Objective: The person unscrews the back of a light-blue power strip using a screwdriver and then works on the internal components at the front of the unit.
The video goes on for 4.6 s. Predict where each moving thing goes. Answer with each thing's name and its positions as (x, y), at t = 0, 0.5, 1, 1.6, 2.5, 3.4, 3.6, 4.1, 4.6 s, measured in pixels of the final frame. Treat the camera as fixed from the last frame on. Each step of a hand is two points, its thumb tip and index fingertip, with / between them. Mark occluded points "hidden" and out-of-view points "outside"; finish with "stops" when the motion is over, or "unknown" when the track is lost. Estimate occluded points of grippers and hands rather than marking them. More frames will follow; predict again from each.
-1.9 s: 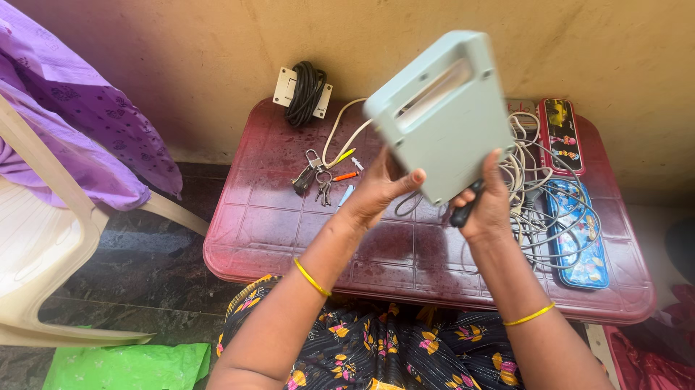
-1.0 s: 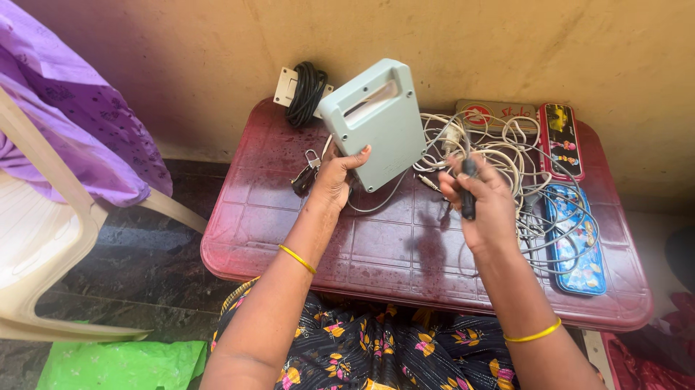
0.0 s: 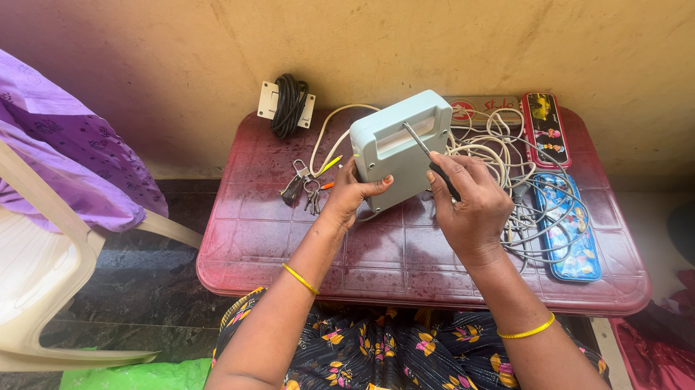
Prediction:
light-blue power strip reel with grey cord: (401, 147) (405, 140) (399, 142) (399, 140) (363, 140) (394, 131) (320, 122) (387, 133) (388, 131)
black-handled screwdriver: (433, 163) (449, 165) (445, 169) (448, 159) (443, 163) (455, 161) (443, 164) (399, 185) (399, 186)
left hand: (391, 182)/(380, 156) (398, 182)/(379, 147) (390, 180)/(373, 149) (393, 176)/(368, 146) (355, 154)/(341, 134) (390, 167)/(365, 138) (330, 135)/(307, 119) (382, 159)/(359, 133) (387, 161)/(360, 133)
right hand: (431, 173)/(436, 153) (440, 175)/(452, 155) (438, 184)/(441, 156) (450, 176)/(455, 151) (438, 177)/(446, 151) (447, 171)/(456, 145) (439, 178)/(449, 149) (402, 199)/(403, 169) (402, 203)/(401, 173)

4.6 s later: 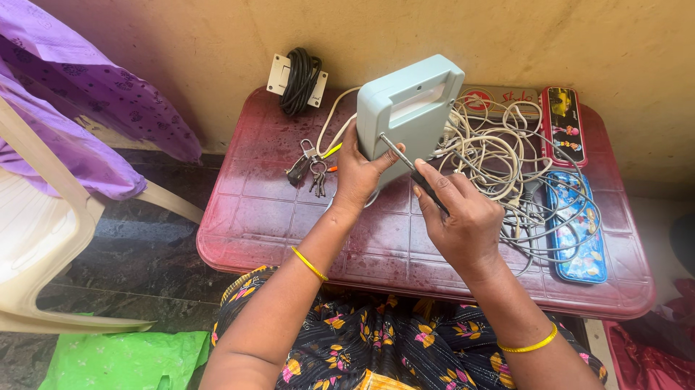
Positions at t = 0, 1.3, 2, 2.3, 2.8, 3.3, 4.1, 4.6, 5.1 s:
light-blue power strip reel with grey cord: (407, 117) (342, 82) (345, 85) (327, 82) (327, 81) (344, 86) (421, 121) (324, 99) (293, 89)
black-handled screwdriver: (417, 174) (444, 152) (379, 175) (461, 144) (415, 154) (453, 169) (469, 179) (439, 170) (492, 148)
left hand: (404, 148)/(377, 117) (328, 108)/(318, 90) (323, 109)/(320, 90) (304, 107)/(305, 87) (307, 109)/(299, 91) (310, 118)/(324, 96) (369, 130)/(409, 130) (312, 123)/(296, 98) (252, 104)/(267, 85)
right hand: (418, 192)/(421, 160) (438, 160)/(446, 135) (386, 191)/(380, 161) (454, 148)/(465, 131) (414, 167)/(416, 141) (458, 147)/(453, 149) (442, 167)/(471, 144) (417, 166)/(428, 153) (475, 164)/(516, 127)

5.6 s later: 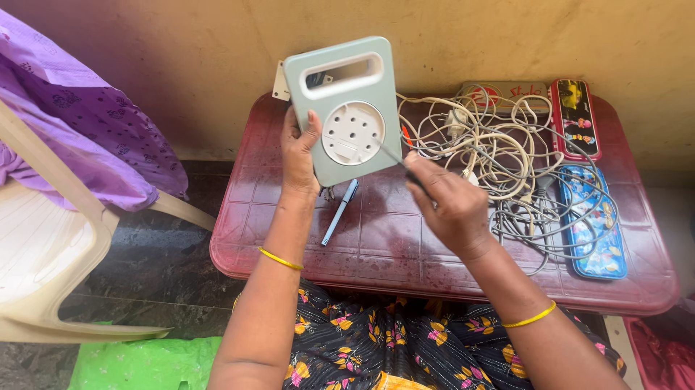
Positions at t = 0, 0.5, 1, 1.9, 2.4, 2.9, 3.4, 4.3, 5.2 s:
light-blue power strip reel with grey cord: (343, 110) (364, 117) (356, 121) (351, 108) (331, 102) (355, 110) (362, 107) (353, 115) (372, 114)
black-handled screwdriver: (410, 173) (423, 167) (404, 178) (413, 166) (433, 147) (382, 180) (388, 176) (425, 154) (395, 198)
left hand: (315, 111)/(316, 100) (335, 117)/(337, 107) (327, 112)/(329, 104) (319, 109)/(322, 101) (297, 104)/(304, 93) (319, 111)/(329, 101) (339, 112)/(335, 107) (327, 115)/(323, 99) (338, 110)/(340, 98)
right hand: (408, 182)/(409, 157) (422, 176)/(426, 155) (411, 190)/(409, 174) (410, 177)/(413, 161) (432, 162)/(435, 132) (393, 205)/(381, 180) (394, 197)/(389, 175) (442, 173)/(436, 150) (423, 197)/(398, 191)

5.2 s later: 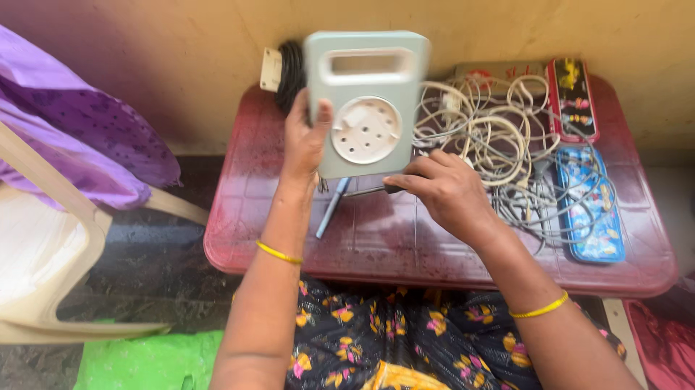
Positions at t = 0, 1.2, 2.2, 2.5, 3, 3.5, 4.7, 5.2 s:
light-blue power strip reel with grey cord: (364, 104) (366, 112) (367, 110) (372, 107) (380, 106) (318, 94) (310, 95) (290, 93)
black-handled screwdriver: (390, 188) (418, 136) (379, 164) (389, 172) (403, 151) (501, 125) (587, 115) (585, 118)
left hand: (328, 101)/(331, 89) (349, 112)/(340, 102) (336, 108)/(341, 106) (358, 111)/(345, 103) (359, 111)/(349, 100) (260, 105)/(294, 87) (258, 104)/(287, 90) (241, 103)/(265, 87)
right hand: (418, 186)/(392, 182) (424, 165)/(419, 135) (390, 194)/(381, 163) (390, 189)/(388, 159) (406, 169)/(413, 139) (480, 123)/(481, 132) (541, 101)/(564, 95) (558, 93)/(572, 93)

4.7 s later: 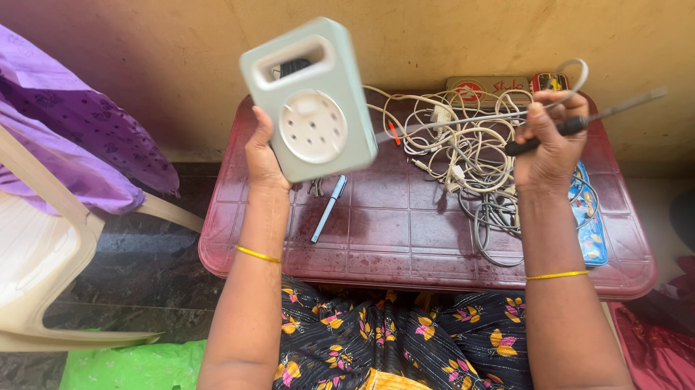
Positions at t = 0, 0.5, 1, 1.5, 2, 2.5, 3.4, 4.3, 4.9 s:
light-blue power strip reel with grey cord: (308, 101) (290, 99) (300, 106) (300, 105) (283, 101) (327, 111) (379, 128) (360, 123) (359, 123)
black-handled screwdriver: (576, 124) (574, 126) (572, 127) (545, 131) (502, 133) (439, 138) (398, 155) (400, 178) (408, 176)
left hand: (257, 110)/(286, 96) (241, 108)/(264, 93) (250, 109)/(276, 96) (253, 109)/(275, 95) (237, 108)/(252, 92) (288, 109)/(294, 95) (368, 129)/(350, 111) (328, 121)/(328, 105) (324, 117)/(329, 103)
right hand: (532, 110)/(554, 104) (548, 102)/(561, 103) (544, 101)/(557, 95) (516, 117)/(523, 112) (495, 143)/(501, 118) (437, 149)/(444, 111) (404, 175)/(398, 153) (407, 189)/(400, 171) (417, 185)/(408, 170)

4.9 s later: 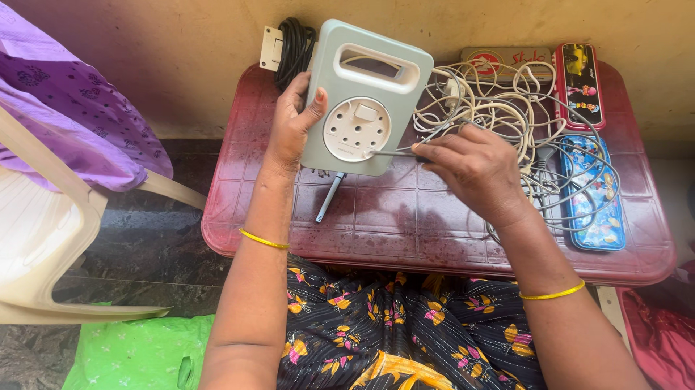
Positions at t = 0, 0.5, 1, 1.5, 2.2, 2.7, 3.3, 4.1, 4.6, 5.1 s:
light-blue power strip reel with grey cord: (364, 99) (381, 104) (310, 73) (338, 118) (253, 70) (313, 100) (309, 85) (345, 88) (363, 91) (338, 76)
black-handled screwdriver: (415, 156) (394, 156) (536, 106) (527, 107) (611, 95) (615, 117) (519, 103) (376, 157) (381, 154) (434, 118)
left hand: (326, 92)/(332, 78) (338, 93)/(348, 86) (258, 80)/(281, 62) (273, 112)/(312, 86) (202, 91)/(233, 67) (271, 89)/(288, 81) (263, 82)/(280, 70) (300, 84)/(315, 80) (327, 86)/(332, 79) (291, 80)/(305, 78)
right hand: (424, 166)/(415, 150) (391, 170)/(395, 148) (520, 93)/(522, 101) (515, 110)/(524, 100) (571, 84)/(587, 84) (584, 121)/(596, 115) (507, 122)/(518, 88) (393, 178)/(383, 159) (392, 177)/(384, 155) (430, 137)/(443, 106)

